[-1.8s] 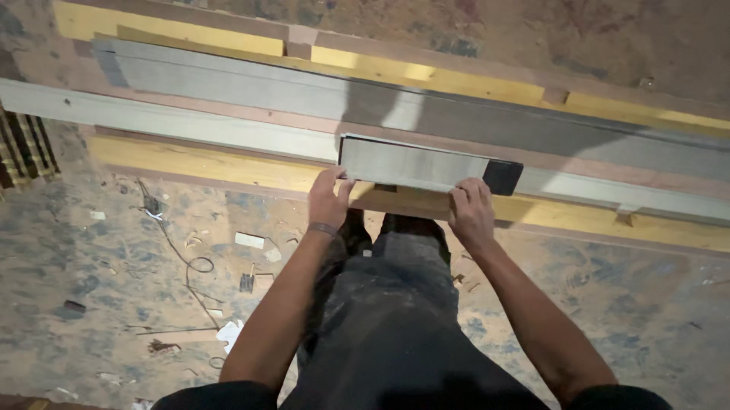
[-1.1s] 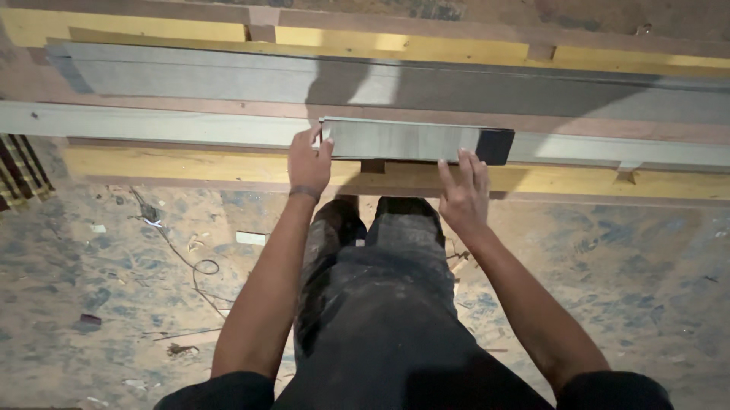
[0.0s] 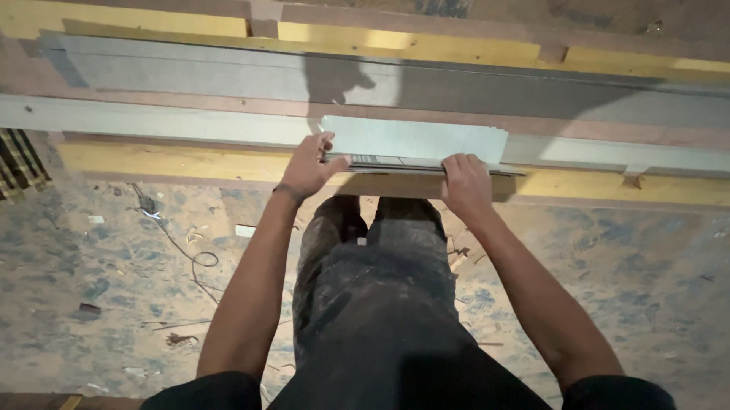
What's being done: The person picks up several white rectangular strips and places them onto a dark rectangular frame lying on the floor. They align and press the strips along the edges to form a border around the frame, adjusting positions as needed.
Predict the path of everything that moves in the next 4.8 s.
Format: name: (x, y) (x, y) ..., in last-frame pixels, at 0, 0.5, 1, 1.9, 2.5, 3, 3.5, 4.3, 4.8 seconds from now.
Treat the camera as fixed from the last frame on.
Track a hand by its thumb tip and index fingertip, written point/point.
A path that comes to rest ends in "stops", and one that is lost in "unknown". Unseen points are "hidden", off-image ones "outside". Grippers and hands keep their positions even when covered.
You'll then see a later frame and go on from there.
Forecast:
stack of grey-backed laminate strips: (417, 162) (432, 160) (418, 159) (422, 132) (411, 138) (422, 141) stops
pale laminate strip: hidden hidden hidden hidden hidden (415, 100) (434, 91) stops
left hand: (348, 162)/(331, 137) (359, 140)/(360, 121) (355, 164)/(361, 152) (341, 154)/(341, 114) (313, 136)/(315, 121) (300, 144)/(299, 139) (313, 143)/(308, 133) (327, 150)/(319, 141) (320, 134)/(325, 135)
right hand: (447, 178)/(446, 166) (444, 178)/(445, 156) (458, 167)/(457, 154) (458, 159)/(468, 118) (472, 144)/(469, 134) (494, 99)/(494, 90) (531, 143)/(531, 134) (498, 171)/(506, 162) (513, 162)/(515, 153)

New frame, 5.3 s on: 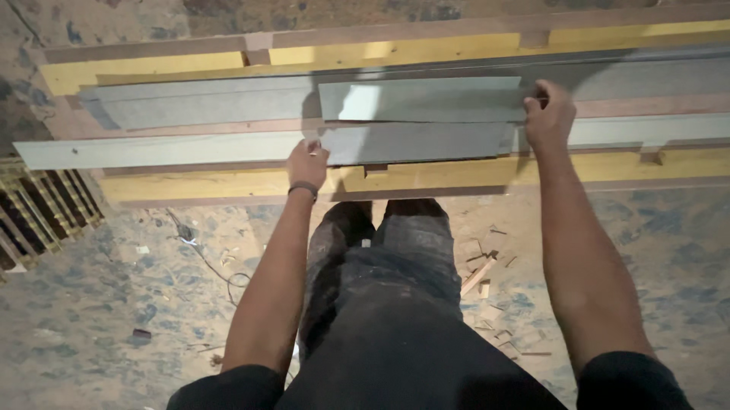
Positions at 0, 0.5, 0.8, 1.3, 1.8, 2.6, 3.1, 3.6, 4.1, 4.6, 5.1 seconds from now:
stack of grey-backed laminate strips: (416, 142) (416, 142) (410, 140) (402, 151) stops
pale laminate strip: hidden hidden hidden (371, 182) (398, 251) (501, 330) (491, 274) (506, 250) (577, 217) (583, 269) (363, 320)
pale laminate strip: hidden hidden hidden hidden hidden (402, 138) (369, 148) (343, 144) (335, 91) (365, 69) (328, 97)
left hand: (325, 149)/(317, 144) (340, 154)/(318, 148) (329, 153)/(313, 153) (302, 191)/(316, 185) (312, 231)/(327, 220) (332, 144)/(316, 145) (287, 146)/(297, 143) (267, 149)/(273, 154) (216, 176)/(229, 183) (223, 184)/(239, 197) (261, 199)/(279, 206)
right hand: (527, 99)/(536, 83) (524, 121)/(526, 119) (494, 143)/(498, 136) (394, 193)/(388, 183) (403, 237)/(394, 216) (498, 306)/(506, 300) (489, 246)/(497, 236) (511, 221)/(517, 212) (616, 204)/(614, 203) (644, 284)/(641, 265) (389, 344)/(377, 307)

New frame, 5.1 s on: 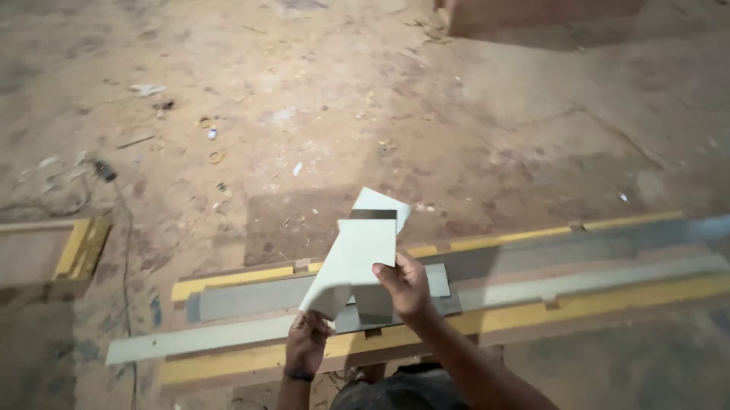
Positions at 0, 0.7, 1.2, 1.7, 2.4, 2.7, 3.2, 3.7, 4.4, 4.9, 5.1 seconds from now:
pale laminate strip: (370, 262) (420, 312) (329, 300) (266, 379) outside outside outside (285, 367) (357, 339) (364, 339) (374, 338)
pale laminate strip: (348, 251) (397, 302) (316, 309) (261, 383) outside outside outside (280, 373) (354, 342) (354, 343) (362, 346)
pale laminate strip: hidden hidden hidden hidden (381, 315) (381, 313) (369, 248) (335, 205) (333, 188) (335, 229) (332, 233)
left hand: (308, 312)/(317, 319) (400, 281)/(401, 276) (242, 301)/(233, 293) (195, 376)/(199, 371) outside outside outside (249, 352)/(248, 346) (310, 316)/(312, 298) (280, 320)/(293, 314) (285, 316)/(293, 309)
right hand: (380, 268)/(374, 261) (425, 304)/(416, 295) (437, 307)/(424, 296) (401, 378)/(396, 359) (426, 323)/(415, 298) (426, 313)/(410, 291) (414, 266)/(413, 266) (354, 230)/(348, 226) (338, 269)/(340, 267) (340, 303)/(341, 297) (337, 311)/(341, 297)

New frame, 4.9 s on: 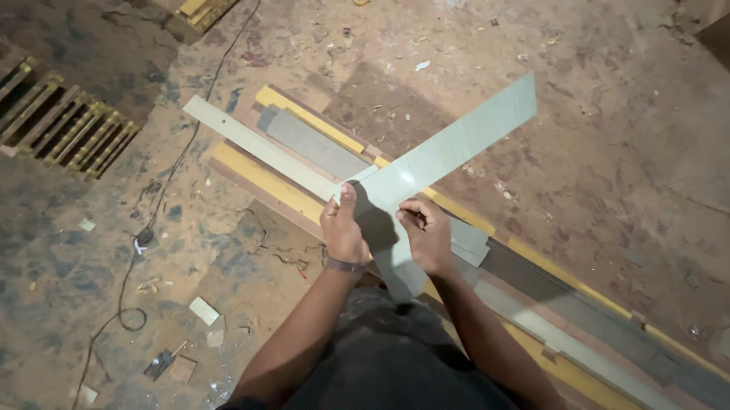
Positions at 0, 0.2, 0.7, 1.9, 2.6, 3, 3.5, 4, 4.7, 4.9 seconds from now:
pale laminate strip: (397, 260) (406, 266) (465, 237) (408, 237) (425, 254) (483, 331) (406, 311) (419, 328) outside outside
pale laminate strip: (388, 256) (390, 263) (316, 227) (321, 175) (305, 174) (301, 172) (301, 166) stops
pale laminate strip: (447, 148) (439, 150) (355, 142) (348, 168) (314, 186) (308, 181) (309, 171) stops
left hand: (345, 188)/(357, 191) (349, 188)/(358, 187) (277, 184)/(276, 182) (321, 178)/(324, 176) (307, 174)/(306, 168) (295, 170)/(280, 155) (374, 245)/(378, 253) (398, 246)/(393, 246) (381, 241)/(388, 228) (385, 237)/(390, 226)
right hand: (399, 216)/(403, 210) (392, 219)/(404, 210) (465, 195)/(470, 190) (358, 163)/(358, 168) (430, 192)/(428, 199) (540, 259)/(531, 259) (408, 270)/(413, 271) (411, 320)/(441, 302) (446, 375)/(475, 366) (447, 376)/(477, 368)

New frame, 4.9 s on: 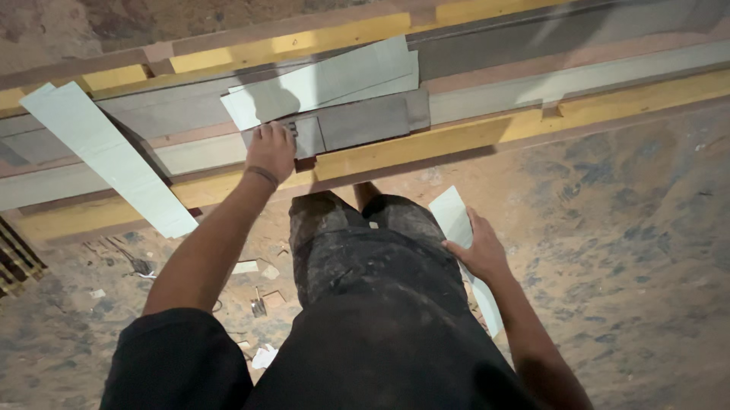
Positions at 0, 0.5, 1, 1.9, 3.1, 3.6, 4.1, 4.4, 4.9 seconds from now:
pale laminate strip: (465, 253) (467, 256) (459, 231) (369, 95) (368, 86) stops
pale laminate strip: hidden (330, 125) (323, 103) (116, 160) (58, 209) outside outside outside (32, 224)
pale laminate strip: hidden (335, 128) (339, 113) (186, 145) (226, 252) (156, 235) (105, 156) (86, 137) (44, 204)
left hand: (286, 146)/(280, 126) (281, 149)/(281, 138) (257, 164)/(261, 149) (181, 277)/(180, 265) (150, 304)/(153, 275) (134, 302)/(144, 279) (88, 305)/(101, 285) (123, 282)/(129, 262) (120, 287)/(116, 280)
right hand: (445, 243)/(472, 207) (445, 246)/(473, 209) (441, 228)/(463, 189) (310, 179)/(279, 109) (236, 250)/(219, 228) (161, 232)/(183, 218) (33, 96)/(120, 103) (22, 84)/(86, 83) (291, 102)/(300, 81)

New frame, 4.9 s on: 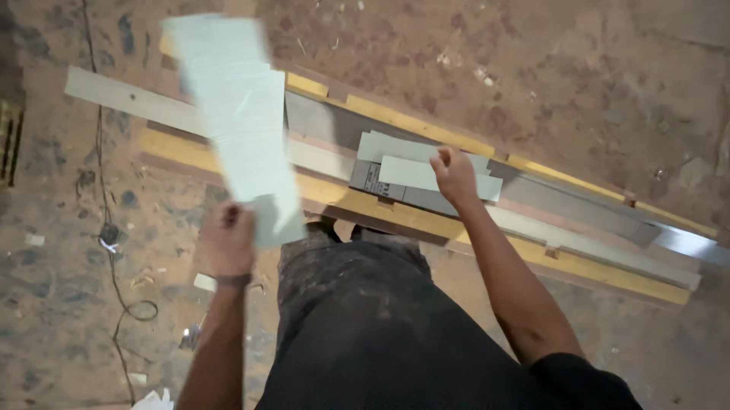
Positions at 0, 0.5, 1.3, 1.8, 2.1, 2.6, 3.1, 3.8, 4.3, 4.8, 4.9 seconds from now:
pale laminate strip: (438, 179) (440, 179) (433, 164) (415, 188) hidden hidden hidden hidden hidden hidden hidden
pale laminate strip: (255, 140) (255, 140) (255, 140) (255, 140) (255, 140) (255, 140) (255, 140) (242, 129) outside outside outside
pale laminate strip: (267, 143) (267, 143) (267, 143) (267, 143) (267, 143) (267, 143) (267, 143) (264, 130) (1, 35) outside outside
pale laminate strip: (234, 134) (171, 304) (219, 320) (271, 252) (295, 228) (214, 236) (151, 271) outside (92, 387) outside outside
pale laminate strip: (253, 128) (193, 290) (242, 304) (295, 247) (317, 227) (248, 236) (165, 258) outside (95, 376) outside outside
left hand: (248, 213)/(243, 207) (217, 353)/(207, 355) (263, 362)/(255, 358) (286, 327)/(280, 321) (293, 305)/(287, 297) (188, 298)/(185, 281) (135, 268)/(135, 260) (191, 406)/outside (66, 390)/(72, 397) outside outside
right hand: (431, 158)/(438, 149) (438, 188)/(437, 158) (455, 179)/(461, 153) (438, 209)/(445, 196) (368, 226)/(356, 214) (246, 246)/(250, 228) (225, 255)/(228, 234) (264, 140)/(253, 119) outside outside outside

